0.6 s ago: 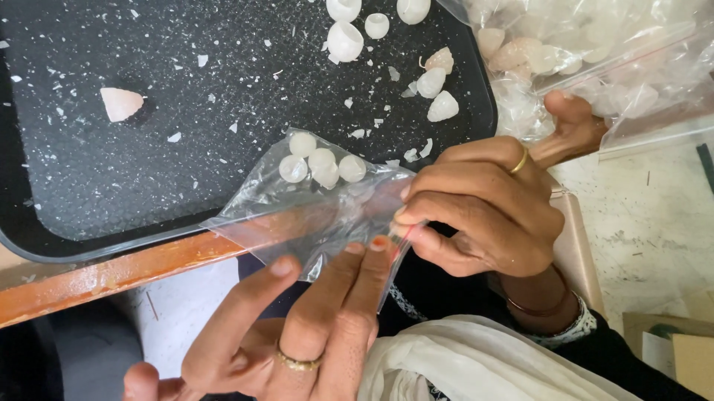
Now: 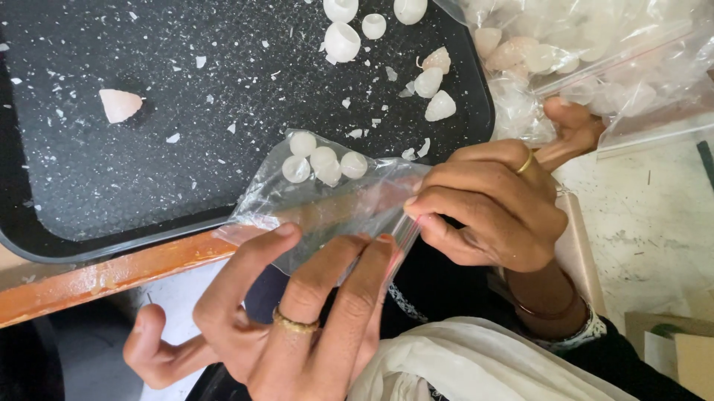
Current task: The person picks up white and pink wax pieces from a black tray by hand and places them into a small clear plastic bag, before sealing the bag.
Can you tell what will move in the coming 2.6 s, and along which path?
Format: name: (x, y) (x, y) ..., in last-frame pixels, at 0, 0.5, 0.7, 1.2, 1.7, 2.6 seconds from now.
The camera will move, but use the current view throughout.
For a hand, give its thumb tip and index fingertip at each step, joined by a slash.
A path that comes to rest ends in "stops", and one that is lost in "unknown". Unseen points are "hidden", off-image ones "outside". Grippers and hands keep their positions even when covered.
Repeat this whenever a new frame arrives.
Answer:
small clear zip bag with white wax pieces: (318, 206) (312, 204) (312, 203) (307, 204) stops
left hand: (385, 243)/(372, 241) (379, 249)/(365, 228) (387, 237)/(377, 217) (373, 246)/(363, 221) (369, 246)/(370, 217) (365, 243)/(359, 217)
right hand: (410, 193)/(418, 195) (396, 200)/(411, 206) (390, 205)/(403, 211) (391, 203)/(406, 199) (387, 207)/(398, 211) (388, 203)/(405, 204)

